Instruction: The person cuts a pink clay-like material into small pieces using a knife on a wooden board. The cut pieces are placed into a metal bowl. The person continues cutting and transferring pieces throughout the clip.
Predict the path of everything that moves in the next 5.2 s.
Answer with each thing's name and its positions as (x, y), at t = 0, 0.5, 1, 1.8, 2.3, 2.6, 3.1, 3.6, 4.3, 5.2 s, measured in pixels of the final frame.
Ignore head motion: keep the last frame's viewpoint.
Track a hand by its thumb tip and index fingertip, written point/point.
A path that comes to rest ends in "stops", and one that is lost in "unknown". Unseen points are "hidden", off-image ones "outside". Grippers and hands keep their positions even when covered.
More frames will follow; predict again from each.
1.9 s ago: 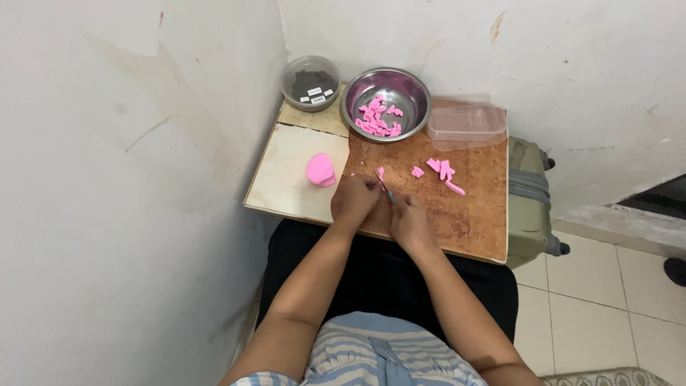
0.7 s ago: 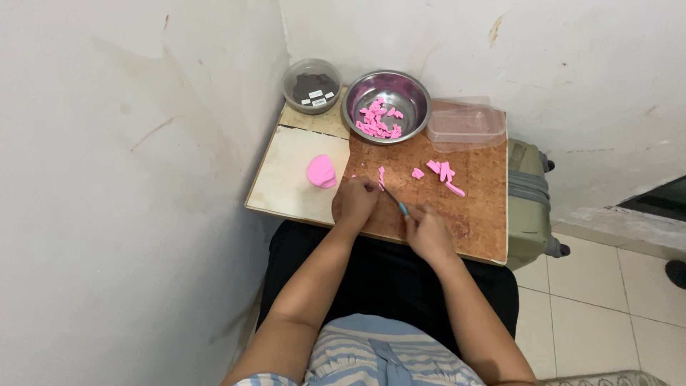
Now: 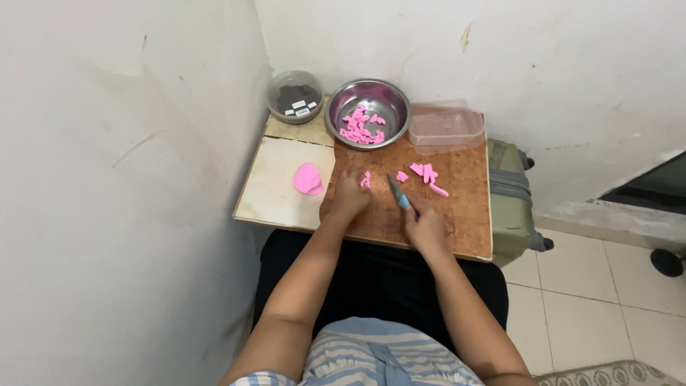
blue-handled knife: (400, 197) (384, 184) (397, 188) (397, 198) (394, 199) (390, 203) (388, 204) (378, 205) (387, 208) (410, 182)
sliced pink clay bits: (366, 180) (370, 164) hidden hidden hidden hidden hidden hidden hidden hidden
left hand: (364, 187)/(363, 168) (370, 175)/(366, 159) (346, 166)/(347, 155) (366, 194)/(372, 184) (367, 194)/(371, 189) (367, 196)/(365, 192) (367, 193)/(366, 192) (365, 193)/(365, 192) (363, 191)/(361, 189) (369, 121)/(375, 111)
right hand: (408, 207)/(407, 197) (393, 194)/(392, 181) (404, 199)/(404, 187) (405, 208)/(405, 196) (402, 209)/(402, 197) (398, 214)/(396, 202) (395, 214)/(393, 203) (386, 221)/(383, 208) (396, 219)/(394, 208) (417, 196)/(416, 183)

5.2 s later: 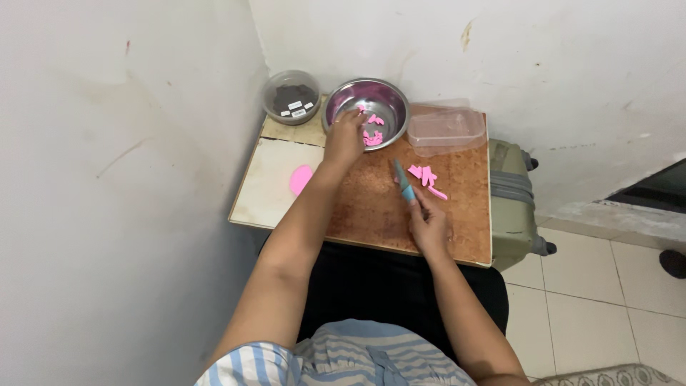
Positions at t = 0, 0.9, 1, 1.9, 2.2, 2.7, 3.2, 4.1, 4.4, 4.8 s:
blue-handled knife: (405, 188) (404, 194) (397, 197) (390, 192) (396, 192) (422, 188) (402, 197) stops
small pink clay chunk: (396, 179) (362, 187) (363, 189) (378, 210) (378, 211) (359, 195) hidden hidden hidden (362, 195)
left hand: (363, 126)/(368, 115) (366, 188)/(365, 182) (366, 190)/(360, 188) (376, 207)/(380, 204) (378, 205)/(381, 201) (358, 198)/(356, 188) (366, 204)/(357, 188) (379, 220)/(372, 196) (380, 202)/(368, 178) (356, 206)/(360, 191)
right hand: (411, 202)/(412, 188) (409, 206)/(411, 192) (403, 209)/(404, 196) (384, 208)/(386, 213) (385, 205)/(386, 215) (416, 203)/(425, 191) (400, 216)/(404, 207) (397, 219)/(402, 214) stops

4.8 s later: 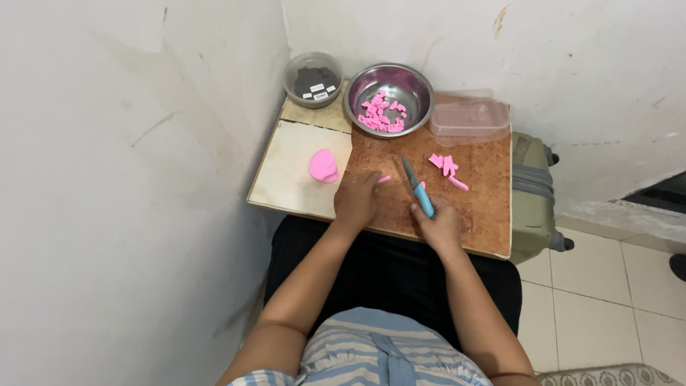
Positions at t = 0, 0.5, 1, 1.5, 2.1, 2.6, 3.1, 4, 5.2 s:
blue-handled knife: (417, 187) (410, 193) (393, 194) (389, 195) (385, 185) (388, 197) (395, 202) (405, 199) (439, 180)
small pink clay chunk: (384, 179) (377, 179) (378, 180) (379, 183) (380, 178) (380, 177) (379, 179) (378, 179) (388, 119)
left hand: (374, 190)/(379, 175) (375, 181)/(372, 181) (376, 184)/(375, 179) (379, 185)/(378, 179) (379, 184)/(378, 180) (378, 187)/(376, 181) (379, 186)/(374, 188) (370, 181)/(370, 181) (388, 133)/(390, 124)
right hand: (414, 206)/(421, 200) (407, 212)/(415, 209) (396, 209)/(399, 191) (393, 215)/(395, 194) (387, 201)/(390, 188) (396, 216)/(395, 197) (400, 222)/(400, 201) (410, 214)/(408, 200) (441, 196)/(446, 180)

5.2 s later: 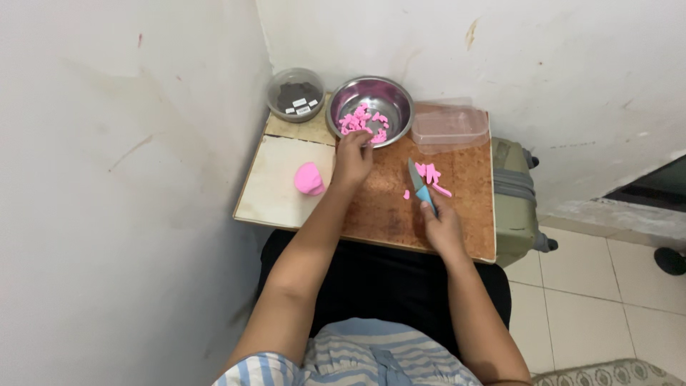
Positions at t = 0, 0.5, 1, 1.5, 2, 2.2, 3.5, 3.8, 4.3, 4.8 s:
blue-handled knife: (421, 189) (418, 194) (403, 196) (394, 199) (388, 197) (389, 196) (365, 197) (375, 208) stops
small pink clay piece: (406, 194) (397, 194) hidden hidden hidden (356, 189) (362, 196) stops
left hand: (369, 146)/(371, 137) (400, 196)/(398, 191) (358, 197)/(358, 190) (367, 195)/(356, 172) (360, 195)/(358, 180) (355, 191)/(356, 187) (359, 196)/(359, 193) stops
right hand: (424, 205)/(428, 189) (421, 208)/(425, 193) (405, 210)/(408, 197) (397, 211)/(401, 196) (391, 210)/(394, 195) (393, 209)/(394, 194) (367, 212)/(369, 201) (381, 227)/(382, 210) stops

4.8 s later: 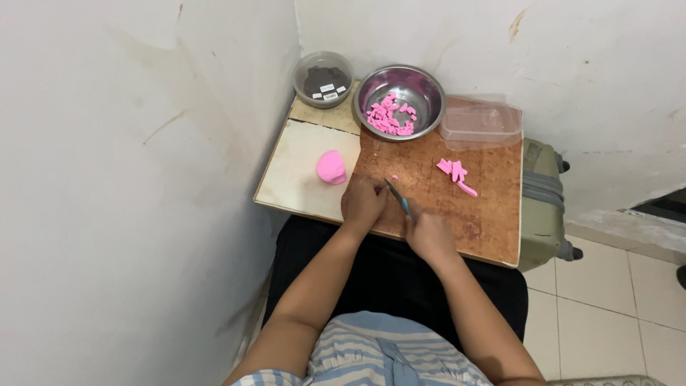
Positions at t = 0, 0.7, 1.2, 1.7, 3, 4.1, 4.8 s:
blue-handled knife: (402, 200) (407, 203) (406, 204) (436, 193) (467, 175) (477, 181) (422, 200)
bunch of pink clay strips: (457, 174) (457, 174) (457, 174) (457, 174) (445, 185) (462, 183) (464, 181)
pink clay strip: hidden hidden hidden hidden (435, 170) (395, 180) (395, 185)
left hand: (386, 189)/(382, 188) (393, 188)/(388, 181) (390, 187)/(386, 183) (406, 117)/(407, 99) (427, 174)/(431, 172) (396, 181)/(388, 184) (397, 184)/(392, 182)
right hand: (408, 218)/(406, 201) (413, 215)/(413, 204) (409, 215)/(407, 205) (438, 207)/(437, 193) (443, 197)/(456, 184) (465, 186)/(482, 175) (416, 212)/(425, 205)

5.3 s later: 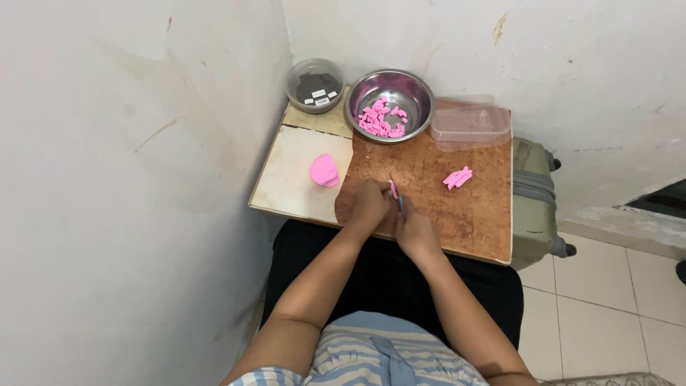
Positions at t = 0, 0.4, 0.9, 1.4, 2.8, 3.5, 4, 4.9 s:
blue-handled knife: (399, 199) (399, 203) (407, 201) (403, 202) (407, 204) (409, 208) (414, 209) (418, 191)
right hand: (400, 215)/(402, 198) (400, 221)/(403, 204) (407, 213)/(408, 197) (406, 217)/(407, 200) (409, 218)/(408, 201) (412, 222)/(411, 205) (420, 224)/(418, 209) (421, 202)/(424, 192)

